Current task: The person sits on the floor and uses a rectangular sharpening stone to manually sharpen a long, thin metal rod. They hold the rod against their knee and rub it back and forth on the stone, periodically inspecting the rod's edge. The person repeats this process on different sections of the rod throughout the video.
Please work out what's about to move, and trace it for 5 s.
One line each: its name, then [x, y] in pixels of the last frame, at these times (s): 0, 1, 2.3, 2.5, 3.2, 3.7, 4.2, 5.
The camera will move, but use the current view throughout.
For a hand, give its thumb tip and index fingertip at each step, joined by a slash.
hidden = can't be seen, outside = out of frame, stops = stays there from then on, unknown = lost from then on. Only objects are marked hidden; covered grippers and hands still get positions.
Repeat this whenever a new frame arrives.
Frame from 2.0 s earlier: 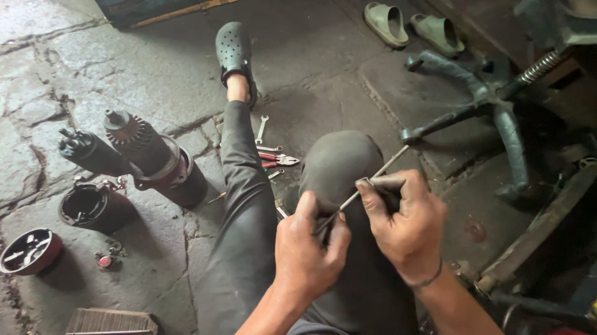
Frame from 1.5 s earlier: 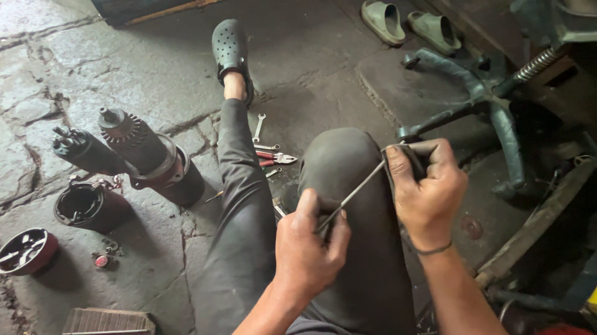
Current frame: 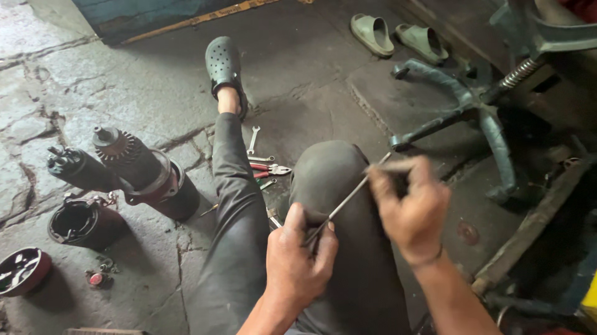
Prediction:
long thin metal rod: [354, 194] [358, 196] [222, 242] [228, 241] [254, 197] [263, 172] [287, 148] [359, 137]
flat dark rectangular sharpening stone: [394, 180] [469, 202] [366, 119] [384, 117] [347, 159] [330, 168] [312, 188] [283, 206]
left hand: [330, 226]/[317, 227] [328, 227]/[319, 233] [207, 291]/[207, 287] [214, 276]/[215, 275] [255, 231]/[263, 240] [255, 225]/[268, 222] [276, 203]/[283, 200] [293, 209]/[269, 181]
right hand: [371, 169]/[389, 171] [481, 178]/[459, 182] [375, 91]/[360, 105] [391, 97]/[374, 97] [356, 124]/[341, 136] [334, 139]/[322, 146] [299, 165]/[279, 168] [373, 119]/[354, 129]

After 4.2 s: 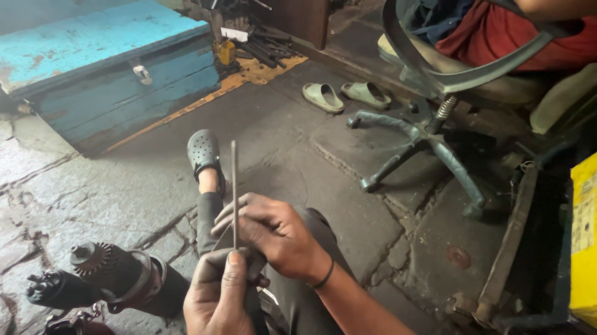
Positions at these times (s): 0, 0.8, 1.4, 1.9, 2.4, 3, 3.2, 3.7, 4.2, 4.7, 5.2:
long thin metal rod: [235, 207] [290, 183] [291, 179] [291, 176] [291, 175] [361, 196] [359, 201] [328, 213] [315, 228] [321, 239] [318, 241]
flat dark rectangular sharpening stone: [254, 238] [240, 260] [262, 263] [263, 260] [261, 252] [285, 246] [286, 238] [290, 239] [290, 227] [291, 223] [292, 220]
left hand: [233, 258]/[240, 254] [249, 261]/[223, 240] [272, 266]/[266, 255] [265, 261]/[262, 242] [266, 256]/[254, 238] [259, 237]/[267, 234] [261, 233]/[267, 229] [290, 248]/[278, 238] [290, 224]/[278, 212] [283, 234]/[271, 224] [283, 233]/[273, 223]
right hand: [236, 222]/[222, 228] [299, 166]/[283, 178] [297, 164]/[285, 178] [298, 163]/[285, 179] [297, 161]/[286, 175] [369, 182]/[362, 193] [368, 186]/[358, 202] [337, 224]/[323, 213] [327, 239]/[324, 222] [328, 254]/[327, 234] [325, 253]/[323, 233]

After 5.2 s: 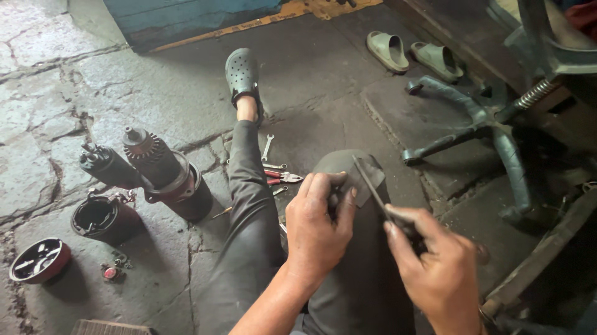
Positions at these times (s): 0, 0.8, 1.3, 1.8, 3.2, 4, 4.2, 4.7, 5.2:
long thin metal rod: [385, 210] [387, 200] [386, 192] [407, 172] [411, 197] [382, 193] [385, 186] stops
left hand: [351, 191]/[342, 178] [353, 192]/[345, 176] [354, 194]/[354, 179] [354, 193]/[355, 180] [357, 195]/[357, 183] stops
right hand: [389, 225]/[393, 204] [389, 214]/[391, 186] [397, 211]/[384, 180] [412, 191]/[402, 165] [400, 202]/[408, 186] [392, 204]/[386, 187] stops

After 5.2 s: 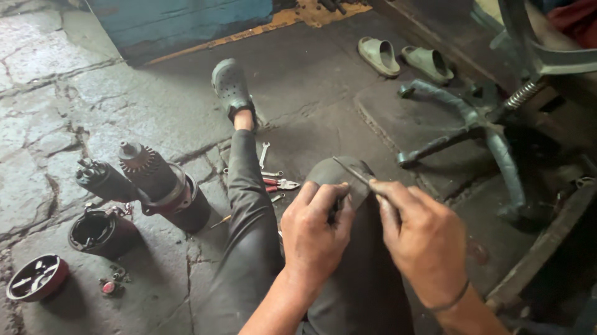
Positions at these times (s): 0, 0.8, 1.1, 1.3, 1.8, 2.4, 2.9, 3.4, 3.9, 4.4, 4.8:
long thin metal rod: [373, 188] [382, 201] [382, 202] [379, 210] [355, 226] [313, 210] [326, 210] [336, 207] [335, 198] [336, 196] [329, 213]
flat dark rectangular sharpening stone: [356, 185] [362, 187] [360, 191] [357, 189] [360, 186] [356, 188] [387, 201] [379, 190] [366, 170] [361, 174] [354, 189]
left hand: [349, 198]/[344, 189] [351, 200]/[347, 189] [353, 205]/[347, 190] [357, 213]/[350, 203] [358, 233]/[354, 237] [312, 218]/[327, 224] [319, 216]/[326, 218] [331, 213]/[318, 216] [328, 206]/[312, 205] [329, 207]/[313, 213] [327, 225]/[314, 232]
right hand: [379, 204]/[372, 186] [390, 219]/[386, 202] [394, 216]/[381, 206] [393, 223]/[378, 212] [364, 247]/[374, 235] [346, 207]/[366, 175] [398, 191]/[390, 184] [381, 176]/[383, 173] [347, 168]/[361, 161] [344, 169]/[355, 164] [338, 178]/[350, 173]

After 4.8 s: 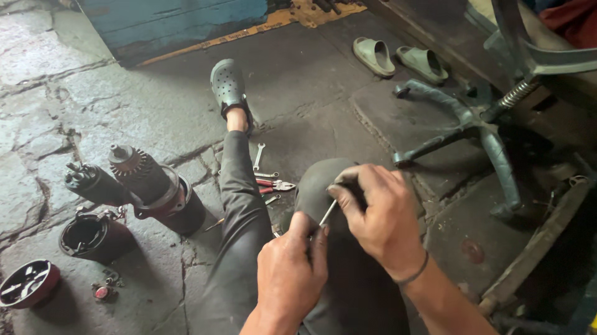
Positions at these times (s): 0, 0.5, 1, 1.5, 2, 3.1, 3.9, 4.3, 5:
long thin metal rod: [326, 217] [328, 214] [343, 201] [342, 191] [341, 191] [338, 191] [337, 191] [338, 193] [335, 199]
flat dark rectangular sharpening stone: [352, 193] [359, 190] [388, 162] [365, 176] [360, 178] [358, 168] [367, 163] [350, 178] [358, 159]
left hand: [324, 228]/[311, 236] [326, 224]/[311, 233] [340, 212]/[317, 219] [339, 204]/[316, 211] [336, 204]/[313, 213] [337, 205]/[319, 214] [335, 207]/[319, 217] [331, 208]/[319, 216] [338, 215]/[318, 222]
right hand: [335, 181]/[348, 176] [343, 175]/[355, 172] [375, 155]/[382, 154] [356, 162]/[365, 156] [349, 163]/[359, 156] [344, 164]/[347, 159] [354, 157]/[361, 154] [342, 163]/[355, 159] [338, 157]/[355, 150]

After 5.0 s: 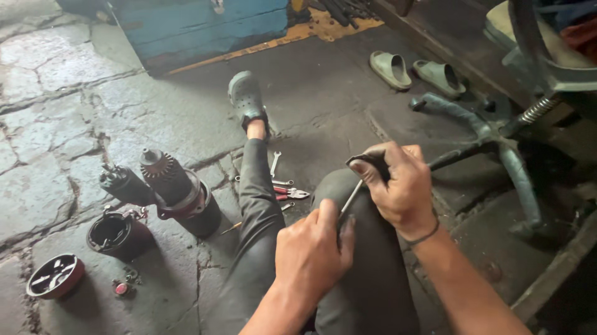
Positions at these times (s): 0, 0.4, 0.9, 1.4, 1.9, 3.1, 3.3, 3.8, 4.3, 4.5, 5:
long thin metal rod: [348, 203] [352, 197] [352, 190] [351, 192] [352, 191] [350, 189] [349, 188] [350, 189] [359, 179] [355, 185] [351, 188]
flat dark rectangular sharpening stone: [371, 165] [383, 156] [379, 166] [375, 168] [373, 172] [368, 171] [365, 169] [355, 177] [412, 136] [383, 160] [370, 171]
left hand: [350, 219]/[330, 224] [348, 214]/[335, 218] [347, 207]/[333, 207] [346, 208]/[332, 207] [345, 209]/[334, 207] [344, 202]/[326, 208] [341, 202]/[323, 209] [340, 198]/[323, 203] [343, 201]/[323, 214] [342, 202]/[326, 210] [343, 201]/[327, 209]
right hand: [352, 162]/[368, 156] [365, 156]/[382, 151] [371, 155]/[383, 152] [370, 157]/[375, 155] [364, 159]/[373, 154] [361, 151]/[369, 145] [361, 156]/[363, 152] [355, 162]/[360, 157] [399, 130]/[412, 128] [370, 151]/[381, 146] [367, 160]/[372, 156]

